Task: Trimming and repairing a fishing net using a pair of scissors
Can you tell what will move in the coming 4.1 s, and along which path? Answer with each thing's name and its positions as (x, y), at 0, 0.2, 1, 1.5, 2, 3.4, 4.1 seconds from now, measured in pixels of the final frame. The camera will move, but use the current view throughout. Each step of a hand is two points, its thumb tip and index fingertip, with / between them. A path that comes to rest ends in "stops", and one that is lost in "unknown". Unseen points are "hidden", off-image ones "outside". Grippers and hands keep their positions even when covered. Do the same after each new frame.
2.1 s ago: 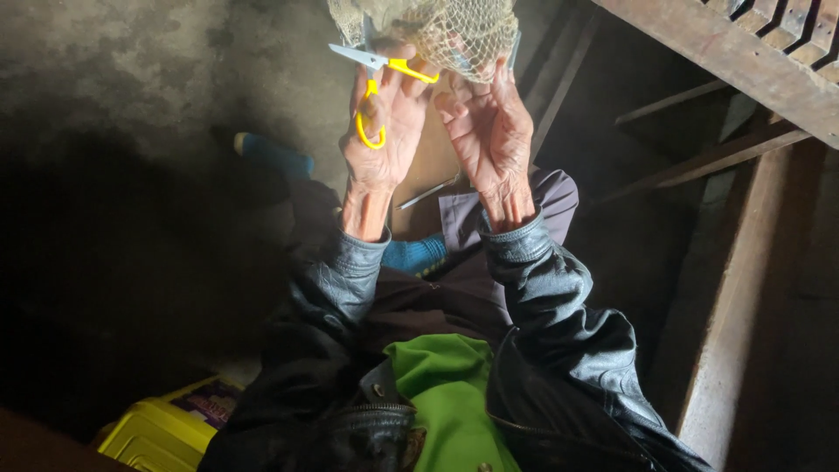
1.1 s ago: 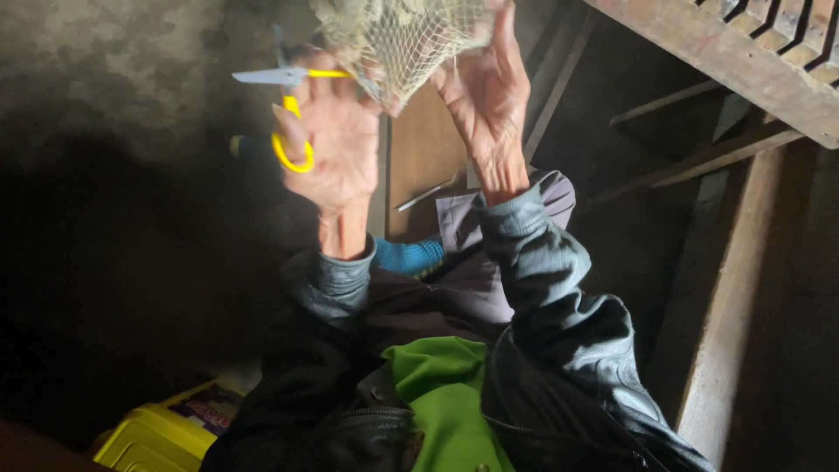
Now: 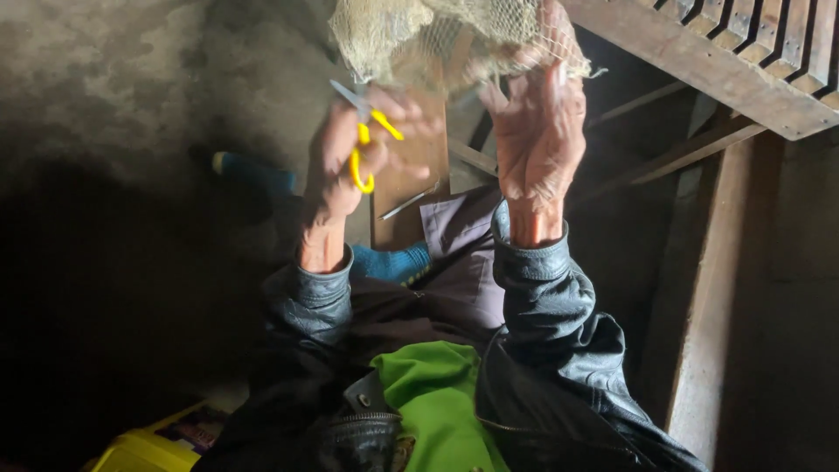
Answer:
yellow-handled scissors: (364, 118) (391, 118) (348, 124) (263, 129) (273, 109) (346, 103) (265, 104)
beige fishing net: (452, 29) (443, 28) (378, 46) (391, 55) (412, 53) (394, 47) (399, 62)
left hand: (388, 147)/(395, 110) (406, 146)/(429, 114) (374, 163)/(348, 101) (306, 171)/(248, 101) (296, 161)/(285, 133) (368, 140)/(356, 84) (300, 141)/(283, 90)
right hand: (557, 74)/(545, 31) (526, 75)/(515, 45) (482, 33)/outside (527, 61)/(501, 22) (523, 80)/(510, 45) (450, 81)/(445, 61) (511, 80)/(504, 55)

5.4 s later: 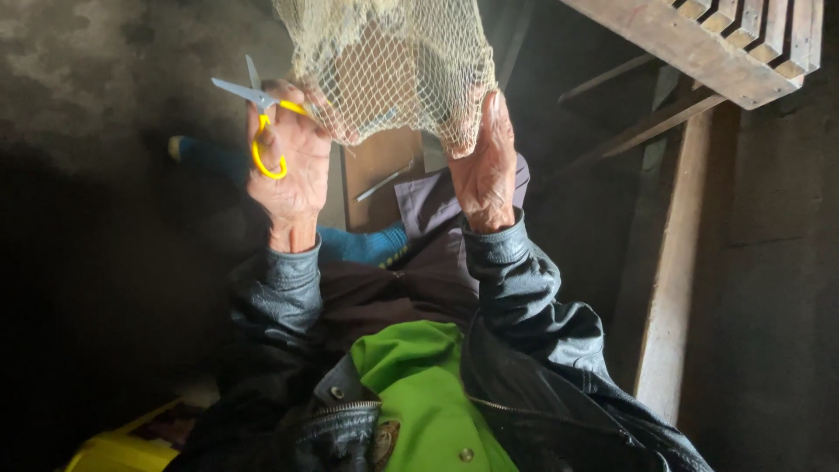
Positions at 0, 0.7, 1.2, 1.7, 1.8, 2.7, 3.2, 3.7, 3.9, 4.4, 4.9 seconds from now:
yellow-handled scissors: (267, 110) (272, 126) (292, 126) (303, 128) (303, 126) (398, 144) (306, 146) (247, 138) (239, 145) (241, 139) (267, 125)
beige fishing net: (393, 68) (388, 76) (416, 60) (422, 60) (421, 61) (418, 56) (346, 64) (332, 72) (315, 76) (316, 81) (383, 62)
left hand: (286, 138)/(290, 94) (293, 157)/(281, 107) (306, 160)/(301, 108) (322, 153)/(322, 118) (323, 153)/(329, 120) (422, 184)/(418, 140) (337, 184)/(326, 122) (282, 188)/(266, 118) (269, 193)/(262, 134) (265, 176)/(262, 120) (299, 162)/(284, 107)
right hand: (494, 107)/(479, 79) (509, 110)/(489, 86) (529, 117)/(523, 81) (530, 116)/(522, 87) (529, 117)/(522, 88) (496, 117)/(479, 86) (415, 78)/(372, 69) (368, 77)/(352, 77) (364, 47)/(341, 38) (349, 46)/(334, 42) (460, 92)/(487, 39)

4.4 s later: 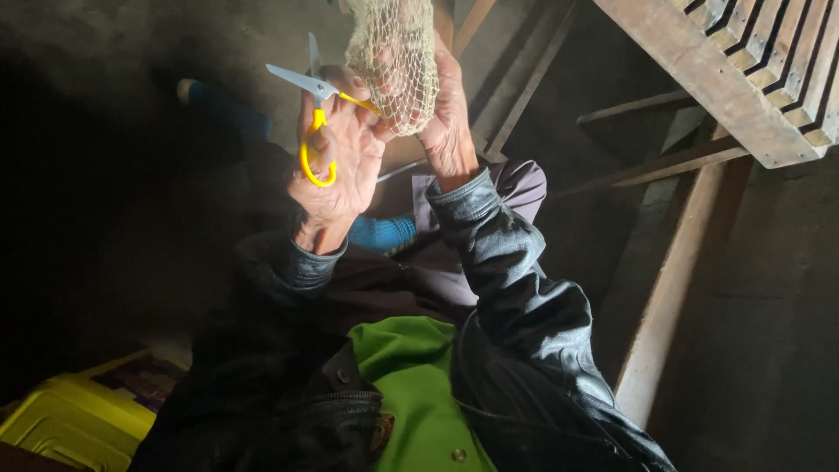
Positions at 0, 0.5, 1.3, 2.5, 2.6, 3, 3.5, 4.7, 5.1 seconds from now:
yellow-handled scissors: (321, 101) (344, 93) (416, 102) (328, 57) (353, 65) (374, 72) (368, 66) (373, 101) (294, 61)
beige fishing net: (393, 59) (468, 57) (472, 32) (468, 41) (481, 49) (508, 62) (507, 60) (431, 43) (426, 36)
left hand: (336, 144)/(346, 87) (365, 137)/(367, 78) (424, 131)/(432, 94) (343, 105)/(341, 45) (363, 107)/(366, 44) (378, 104)/(395, 58) (371, 92)/(399, 60) (398, 149)/(397, 86) (321, 118)/(311, 95)
right hand: (422, 31)/(409, 23) (527, 103)/(564, 58) (512, 88)/(511, 62) (588, 78)/(575, 39) (596, 97)/(580, 60) (564, 127)/(621, 89) (614, 116)/(610, 90) (514, 46)/(444, 22) (533, 56)/(519, 46)

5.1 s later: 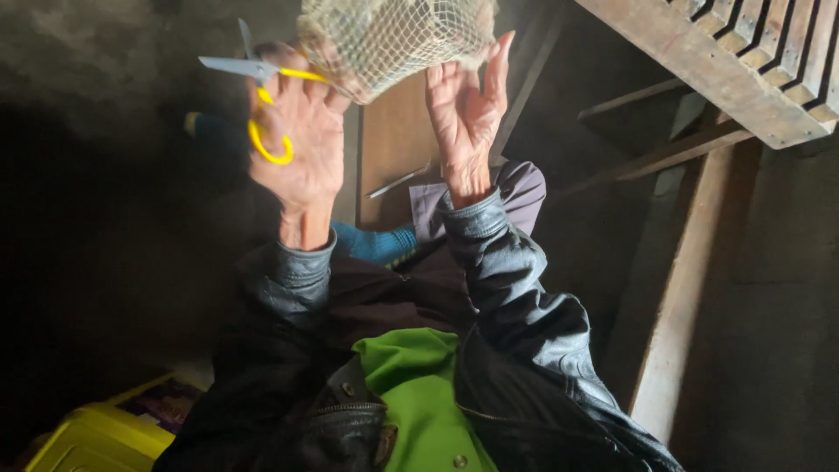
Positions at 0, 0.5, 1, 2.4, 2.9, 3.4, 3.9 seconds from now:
yellow-handled scissors: (266, 81) (244, 70) (258, 67) (369, 96) (285, 102) (250, 99) (292, 87)
beige fishing net: (393, 39) (412, 53) (415, 56) (422, 48) (355, 33) (447, 56) (474, 49)
left hand: (301, 132)/(285, 111) (234, 88)/(254, 128) (254, 80)/(283, 52) (391, 133)/(385, 71) (335, 141)/(319, 79) (278, 136)/(278, 115) (327, 138)/(318, 102)
right hand: (509, 45)/(493, 36) (537, 92)/(521, 57) (531, 101)/(511, 75) (485, 79)/(453, 54) (425, 35)/(382, 23) (578, 95)/(596, 34) (588, 71)/(576, 34)

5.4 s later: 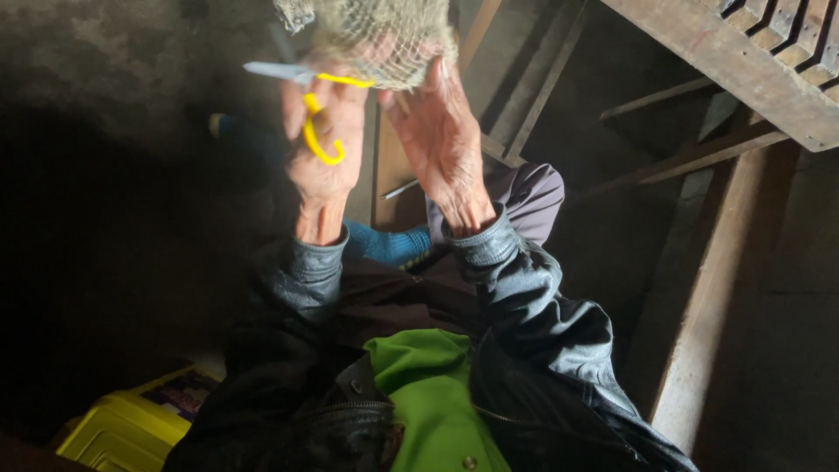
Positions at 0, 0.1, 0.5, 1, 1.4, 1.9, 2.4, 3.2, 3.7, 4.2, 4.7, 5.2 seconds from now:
yellow-handled scissors: (309, 87) (298, 90) (194, 126) (220, 86) (263, 73) (282, 57) (293, 57) (321, 69) (435, 108) (395, 75) (331, 113) (252, 158)
beige fishing net: (380, 37) (367, 38) (332, 76) (494, 43) (504, 41) (504, 30) (497, 45) (492, 53) (525, 35) (462, 19) (385, 46) (364, 56)
left hand: (337, 125)/(320, 79) (341, 140)/(318, 89) (245, 207)/(219, 122) (255, 157)/(234, 95) (287, 141)/(290, 124) (300, 95)/(308, 44) (302, 91)/(313, 43) (337, 88)/(339, 56) (454, 138)/(463, 104) (421, 120)/(408, 51) (369, 157)/(348, 84) (298, 217)/(275, 147)
right hand: (440, 72)/(420, 43) (436, 69)/(401, 45) (430, 46)/(376, 36) (638, 158)/(736, 14) (704, 78)/(715, 37) (707, 80)/(701, 1) (652, 75)/(651, 20) (629, 90)/(634, 41) (620, 67)/(606, 6) (584, 52)/outside (456, 69)/(440, 26) (508, 45)/(500, 22)

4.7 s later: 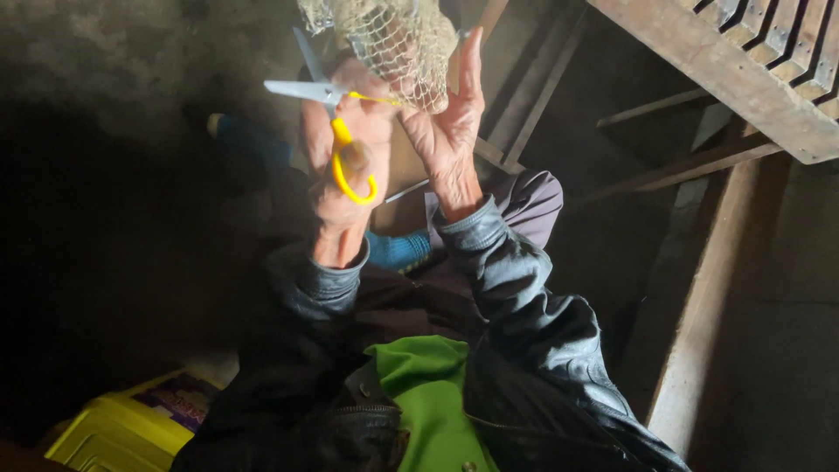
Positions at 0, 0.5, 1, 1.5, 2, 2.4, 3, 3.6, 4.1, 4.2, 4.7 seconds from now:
yellow-handled scissors: (337, 108) (257, 152) (318, 90) (335, 93) (257, 80) (213, 68) (209, 67) (226, 66) (219, 65) (215, 65) (211, 72)
beige fishing net: (391, 42) (369, 52) (517, 51) (568, 39) (493, 37) (439, 40) (456, 42) (471, 51) (465, 56) (464, 55) (452, 60)
left hand: (374, 153)/(354, 79) (302, 212)/(280, 141) (346, 134)/(336, 73) (357, 157)/(345, 154) (283, 127)/(276, 131) (225, 92)/(241, 45) (200, 88)/(233, 45) (205, 90)/(246, 71) (201, 86)/(244, 61) (194, 90)/(235, 94) (191, 95)/(227, 121)
right hand: (459, 67)/(445, 23) (512, 44)/(504, 21) (713, 67)/(713, 17) (763, 53)/(681, 104) (694, 67)/(694, 19) (644, 78)/(625, 30) (655, 80)/(661, 14) (681, 95)/(675, 29) (677, 101)/(670, 33) (676, 101)/(666, 32) (664, 110)/(650, 46)

